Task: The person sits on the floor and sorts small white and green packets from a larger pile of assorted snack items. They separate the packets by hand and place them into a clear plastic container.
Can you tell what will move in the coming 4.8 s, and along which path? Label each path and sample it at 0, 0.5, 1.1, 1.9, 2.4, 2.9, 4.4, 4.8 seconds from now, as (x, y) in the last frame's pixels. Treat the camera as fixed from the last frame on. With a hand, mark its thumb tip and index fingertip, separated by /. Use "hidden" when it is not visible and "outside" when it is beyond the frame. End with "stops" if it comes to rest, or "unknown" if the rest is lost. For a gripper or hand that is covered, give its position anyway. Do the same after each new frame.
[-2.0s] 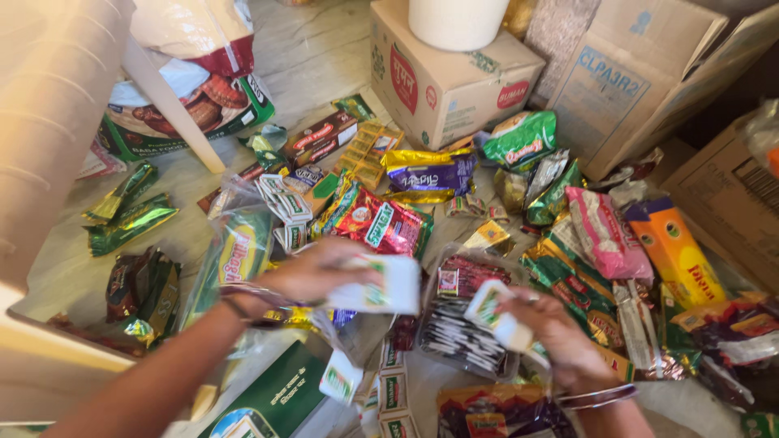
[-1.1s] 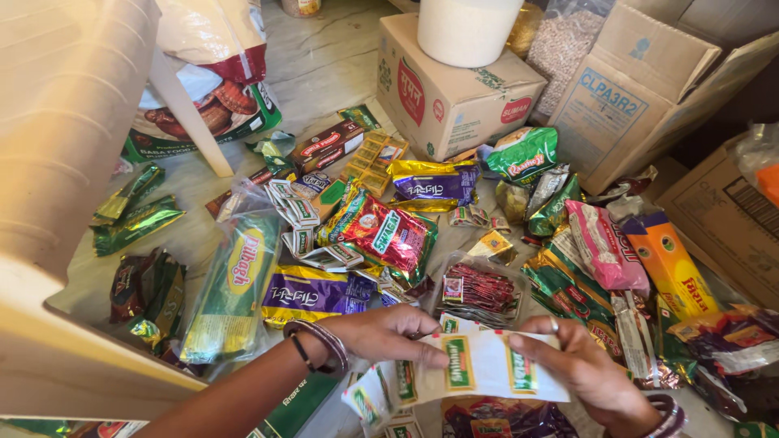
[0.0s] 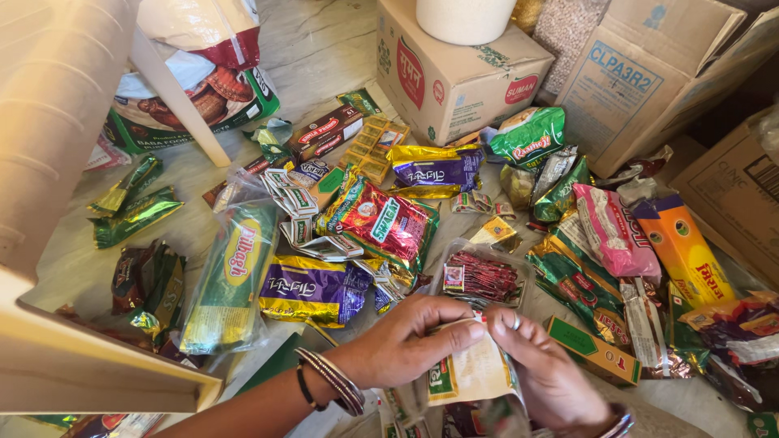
long strip of white and green sachets: (460, 371) (387, 318) (431, 319) (418, 375) (430, 365) (402, 332) (426, 338) (422, 368)
short piece of white and green sachets: hidden (517, 334) (493, 325) (459, 311) hidden hidden hidden hidden
left hand: (479, 335)/(458, 358) (405, 277)/(413, 275) (445, 269)/(457, 251) (446, 364)/(426, 357) (453, 340)/(442, 348) (429, 336)/(420, 324) (430, 315)/(427, 325) (450, 333)/(440, 342)
right hand: (497, 330)/(478, 330) (516, 320)/(506, 317) (478, 327)/(462, 328) (455, 348)/(448, 358) (477, 327)/(471, 341) (473, 322)/(468, 335) (513, 294)/(511, 267) (463, 335)/(456, 359)

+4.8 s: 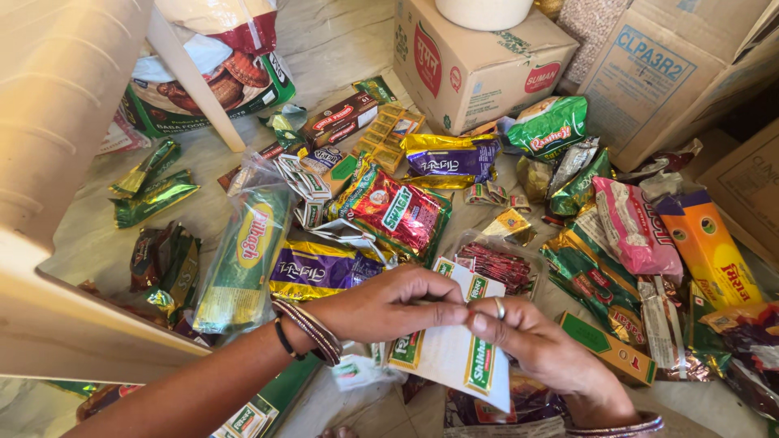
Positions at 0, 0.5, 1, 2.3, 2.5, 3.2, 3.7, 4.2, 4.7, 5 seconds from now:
long strip of white and green sachets: (432, 353) (429, 347) (366, 276) (416, 360) (422, 354) (407, 326) (405, 312) (331, 281) (438, 348) (438, 333)
short piece of white and green sachets: hidden hidden hidden hidden hidden hidden hidden (519, 302) (507, 304) (498, 306)
left hand: (462, 318)/(451, 327) (455, 325)/(444, 323) (381, 259)/(386, 256) (439, 341)/(429, 343) (447, 316)/(441, 336) (421, 330)/(422, 317) (418, 314)/(418, 307) (371, 250)/(348, 260) (501, 303)/(492, 297) (439, 357)/(445, 346)
right hand: (475, 323)/(467, 347) (486, 347)/(470, 342) (534, 291)/(523, 294) (447, 329)/(441, 334) (463, 319)/(455, 331) (490, 313)/(485, 326) (490, 304)/(482, 314) (523, 284)/(524, 281) (484, 329)/(470, 336) (557, 302)/(535, 312)

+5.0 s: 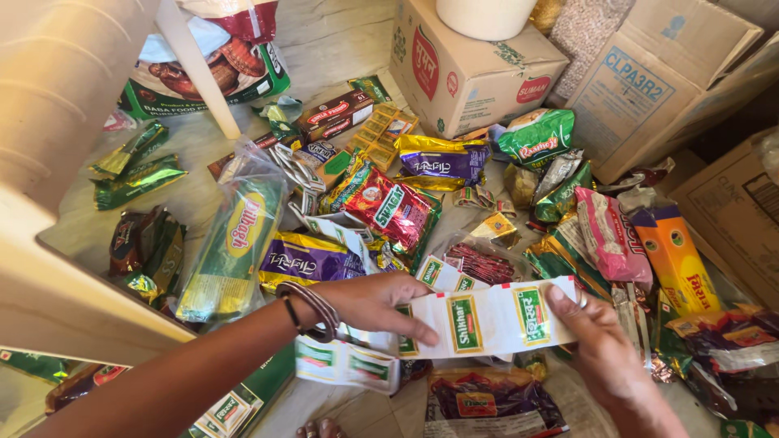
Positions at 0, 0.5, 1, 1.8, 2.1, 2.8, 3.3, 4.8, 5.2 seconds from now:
long strip of white and green sachets: (432, 326) (422, 360) (424, 346) (392, 295) (430, 319) (447, 312) (407, 352) (437, 334) (431, 358)
left hand: (436, 349)/(439, 339) (459, 341)/(447, 346) (459, 321)/(427, 318) (426, 252)/(431, 250) (481, 266)/(487, 247) (429, 249)/(467, 258) (479, 361)/(495, 296) (421, 347)/(440, 306) (443, 335)/(435, 353)
right hand: (546, 300)/(525, 310) (468, 337)/(460, 352) (475, 318)/(466, 332) (508, 273)/(502, 261) (468, 305)/(460, 324) (525, 294)/(499, 268) (522, 338)/(494, 333) (479, 343)/(464, 287) (466, 360)/(462, 350)

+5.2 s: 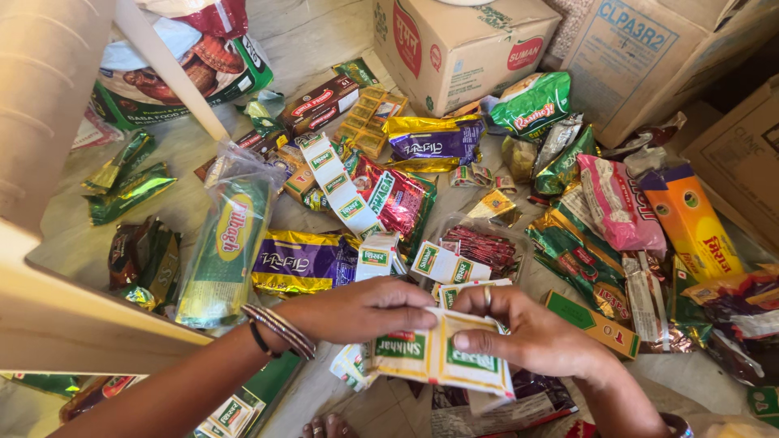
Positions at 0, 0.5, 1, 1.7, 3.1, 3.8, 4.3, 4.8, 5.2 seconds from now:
long strip of white and green sachets: (420, 347) (439, 348) (428, 347) (363, 294) (410, 332) (429, 353) (428, 347) (426, 345) (426, 355)
short piece of white and green sachets: hidden hidden hidden (520, 298) (483, 304) stops
left hand: (430, 323)/(425, 342) (455, 309)/(432, 327) (433, 366)/(432, 353) (392, 274)/(383, 268) (423, 330)/(439, 327) (440, 323)/(427, 338) (438, 314)/(414, 327) (442, 308)/(414, 324) (425, 371)/(426, 365)
right hand: (455, 347)/(453, 336) (473, 311)/(464, 318) (477, 341)/(472, 334) (517, 283)/(505, 291) (490, 299)/(477, 263) (459, 316)/(454, 331) (457, 306)/(451, 319) (461, 299)/(449, 312) (471, 331)/(469, 335)

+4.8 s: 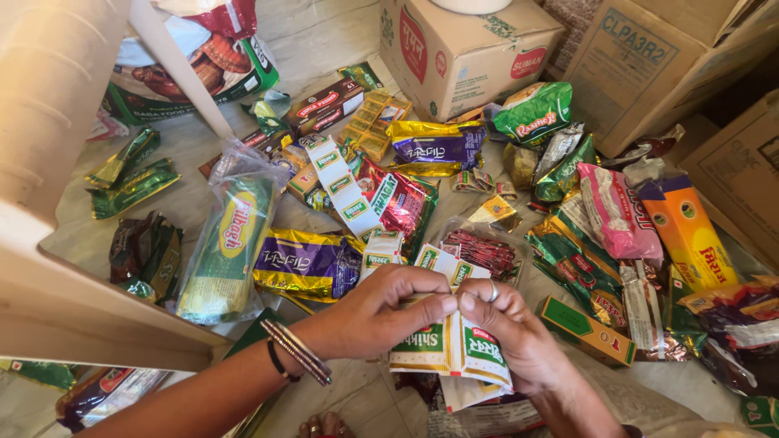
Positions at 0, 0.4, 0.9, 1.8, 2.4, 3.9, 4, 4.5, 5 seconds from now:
long strip of white and green sachets: (432, 343) (433, 353) (417, 327) (405, 306) (461, 333) (443, 325) (445, 317) (447, 340) (452, 332)
left hand: (451, 306)/(421, 321) (433, 368)/(432, 363) (424, 325)/(407, 329) (422, 265)/(400, 293) (438, 361)/(438, 348) (455, 294)/(436, 303) (461, 290)/(448, 296) (467, 343)/(461, 337) (464, 354)/(447, 331)
right hand: (467, 299)/(455, 312) (477, 331)/(474, 335) (477, 320)/(475, 337) (475, 277)/(475, 263) (531, 308)/(519, 322) (468, 284)/(466, 300) (477, 282)/(470, 294) (483, 353)/(473, 348) (479, 340)/(471, 341)

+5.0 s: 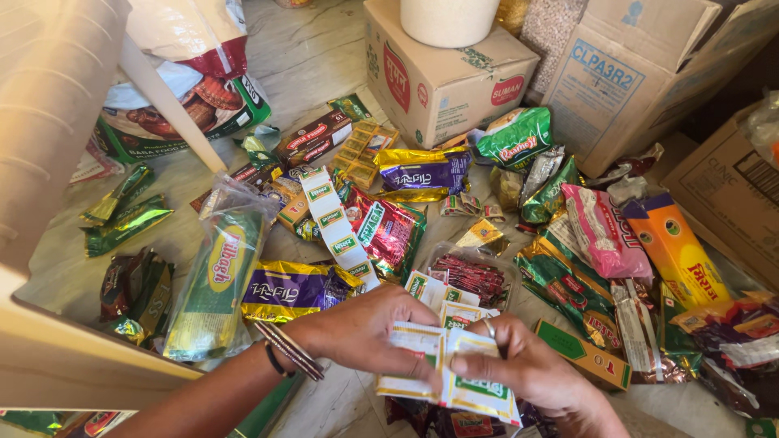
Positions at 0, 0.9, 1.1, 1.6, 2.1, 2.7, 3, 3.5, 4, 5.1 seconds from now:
long strip of white and green sachets: (426, 365) (370, 329) (377, 345) (401, 335) (432, 321) (413, 389) (412, 379) (415, 379) (415, 361) (387, 370)
short piece of white and green sachets: hidden (453, 337) (440, 331) (480, 339) (480, 339) hidden hidden hidden hidden hidden
left hand: (434, 389)/(421, 365) (398, 285)/(370, 310) (407, 301)/(375, 323) (410, 277)/(424, 285) (400, 341)/(415, 334) (412, 360)/(403, 374) (416, 348)/(410, 358) (420, 335)/(394, 351) (417, 324)/(406, 345) (382, 389)/(393, 378)
right hand: (454, 372)/(447, 373) (445, 325)/(462, 303) (437, 326)/(449, 284) (429, 319)/(421, 343) (504, 281)/(493, 286) (427, 356)/(424, 369) (434, 338)/(429, 346) (435, 333)/(429, 348) (437, 325)/(423, 331) (490, 283)/(455, 248)

